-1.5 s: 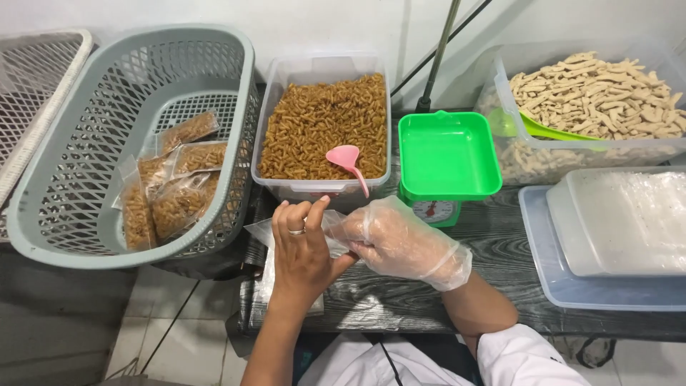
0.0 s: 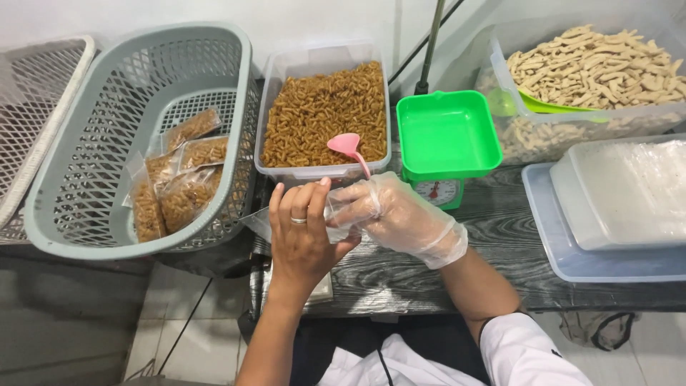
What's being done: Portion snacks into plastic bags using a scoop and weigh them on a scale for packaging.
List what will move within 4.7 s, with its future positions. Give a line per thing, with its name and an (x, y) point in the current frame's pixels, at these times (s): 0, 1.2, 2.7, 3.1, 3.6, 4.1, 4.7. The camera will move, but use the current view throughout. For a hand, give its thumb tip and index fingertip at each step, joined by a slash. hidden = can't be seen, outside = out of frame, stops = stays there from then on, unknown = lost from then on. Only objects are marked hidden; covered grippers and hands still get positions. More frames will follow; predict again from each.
clear plastic zip bag: (302, 220) (324, 188) (315, 165) (313, 167) (314, 167) (321, 175) (333, 178)
left hand: (357, 224)/(325, 179) (374, 217)/(343, 164) (281, 174)/(267, 167) (280, 173)/(267, 165) (281, 173)/(270, 174) (278, 173)/(279, 176) (275, 174)/(274, 176)
right hand: (348, 214)/(324, 230) (353, 200)/(339, 192) (356, 178)/(351, 154) (355, 182)/(352, 161) (359, 179)/(360, 156) (366, 187)/(362, 161) (365, 196)/(362, 157)

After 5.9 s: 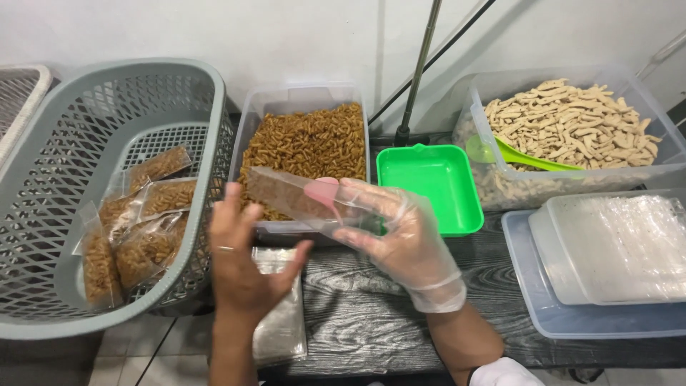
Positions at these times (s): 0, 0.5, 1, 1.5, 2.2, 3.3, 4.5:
clear plastic zip bag: (316, 204) (291, 208) (236, 133) (246, 159) (276, 183) (281, 177) (281, 163)
pink plastic scoop: (324, 195) (324, 195) (314, 186) (315, 164) (322, 162) (298, 126) (307, 121)
left hand: (307, 243)/(255, 205) (318, 224)/(291, 185) (276, 145)/(188, 109) (286, 170)/(212, 130) (304, 203)/(249, 164) (304, 184)/(255, 156) (308, 170)/(256, 142)
right hand: (332, 235)/(338, 190) (286, 234)/(278, 190) (315, 202)/(343, 193) (344, 155)/(347, 157) (334, 138)/(347, 124) (334, 112)/(336, 120) (343, 108)/(350, 114)

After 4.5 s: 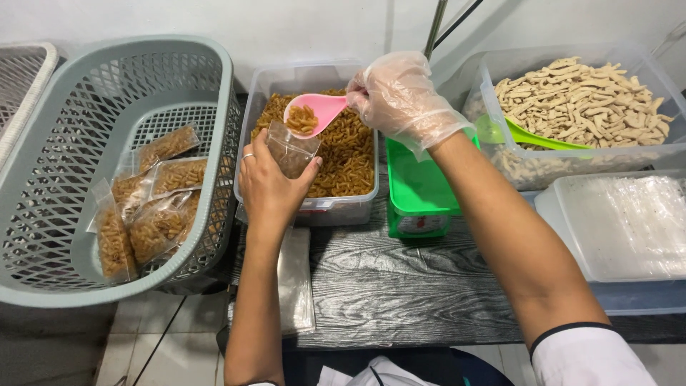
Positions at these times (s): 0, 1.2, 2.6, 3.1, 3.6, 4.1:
clear plastic zip bag: (289, 153) (279, 155) (280, 159) (283, 161) (278, 162) (277, 161)
pink plastic scoop: (318, 110) (332, 105) (318, 102) (294, 124) (331, 119) (322, 146)
left hand: (318, 162)/(263, 132) (308, 162)/(249, 134) (310, 165)/(250, 138) stops
right hand: (355, 95)/(361, 102) (374, 96)/(372, 66) (358, 88)/(351, 92) (339, 110)/(342, 113) (366, 109)/(367, 108) (337, 123)/(346, 127)

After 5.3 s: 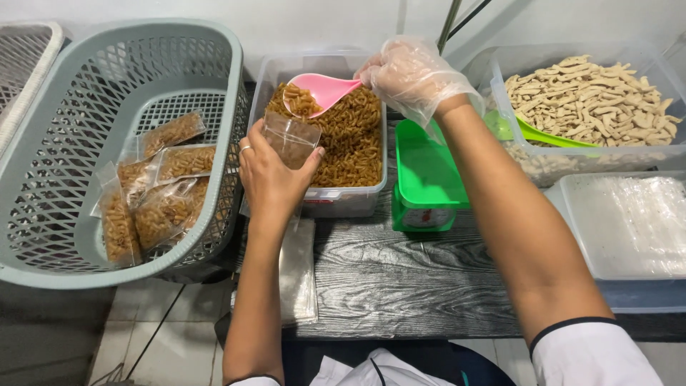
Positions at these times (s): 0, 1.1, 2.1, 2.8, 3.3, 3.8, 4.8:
pink plastic scoop: (323, 91) (335, 111) (319, 126) (322, 85) (302, 112) (333, 121) (315, 126)
left hand: (319, 151)/(261, 123) (315, 154)/(257, 129) (317, 158)/(261, 130) (318, 148)/(258, 124) (318, 149)/(259, 124) (319, 161)/(261, 136) (318, 163)/(263, 135)
right hand: (365, 75)/(362, 82) (368, 92)/(372, 93) (347, 104)/(343, 117) (368, 71)/(362, 75) (340, 97)/(336, 92) (371, 101)/(372, 104) (348, 104)/(346, 111)

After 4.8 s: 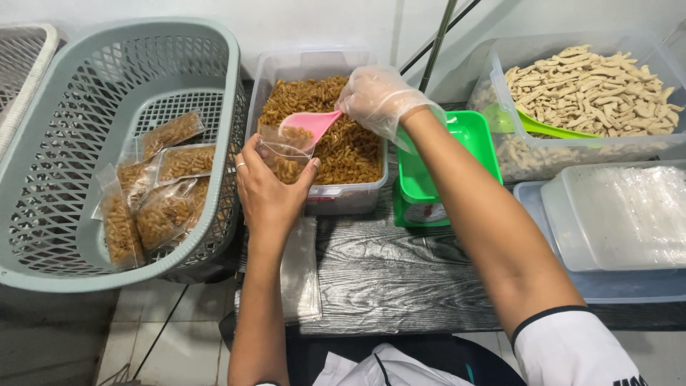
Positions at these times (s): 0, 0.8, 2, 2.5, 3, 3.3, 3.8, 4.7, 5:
clear plastic zip bag: (284, 158) (290, 142) (276, 139) (278, 139) (279, 138) (280, 140) (271, 139) (338, 125) (408, 111)
pink plastic scoop: (311, 125) (314, 96) (336, 131) (325, 132) (318, 87) (307, 90) (290, 56) (405, 65) (466, 90)
left hand: (314, 163)/(257, 137) (318, 142)/(259, 118) (307, 137)/(244, 116) (310, 140)/(247, 114) (308, 143)/(250, 118) (309, 142)/(252, 120) (300, 140)/(239, 122) (365, 111)/(304, 72) (447, 101)/(385, 50)
right hand: (343, 103)/(342, 109) (362, 72)/(349, 80) (358, 106)/(369, 111) (353, 112)/(356, 121) (364, 76)/(353, 82) (359, 69)/(344, 78) (343, 68)/(349, 54) (455, 94)/(452, 82) (514, 127)/(504, 118)

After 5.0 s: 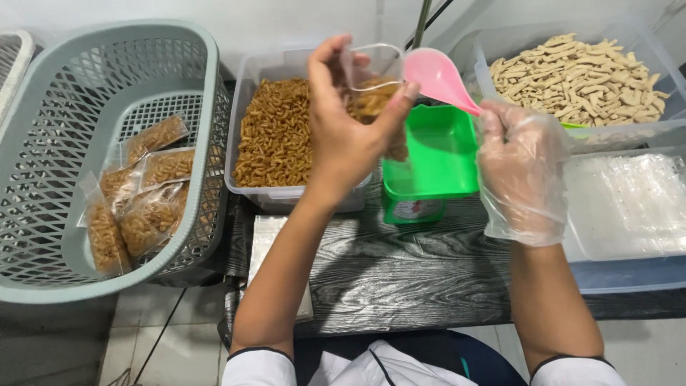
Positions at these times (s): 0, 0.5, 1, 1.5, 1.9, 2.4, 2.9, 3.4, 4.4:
clear plastic zip bag: (375, 103) (443, 108) (445, 112) (445, 113) (442, 113) (436, 105) (306, 109) (274, 162) (246, 131)
pink plastic scoop: (439, 80) (493, 86) (490, 85) (486, 90) (485, 93) (487, 81) (350, 108) (295, 113) (266, 121)
left hand: (412, 92)/(350, 42) (475, 113)/(428, 62) (475, 131)/(418, 63) (472, 126)/(414, 57) (472, 129)/(418, 61) (465, 110)/(417, 69) (340, 112)/(290, 65) (305, 167)/(258, 116) (278, 131)/(228, 93)
right hand: (487, 115)/(478, 108) (540, 138)/(528, 121) (534, 131)/(522, 120) (532, 138)/(518, 127) (533, 139)/(516, 129) (525, 128)/(519, 117) (395, 94)/(388, 115) (337, 96)/(341, 100) (305, 111)/(304, 105)

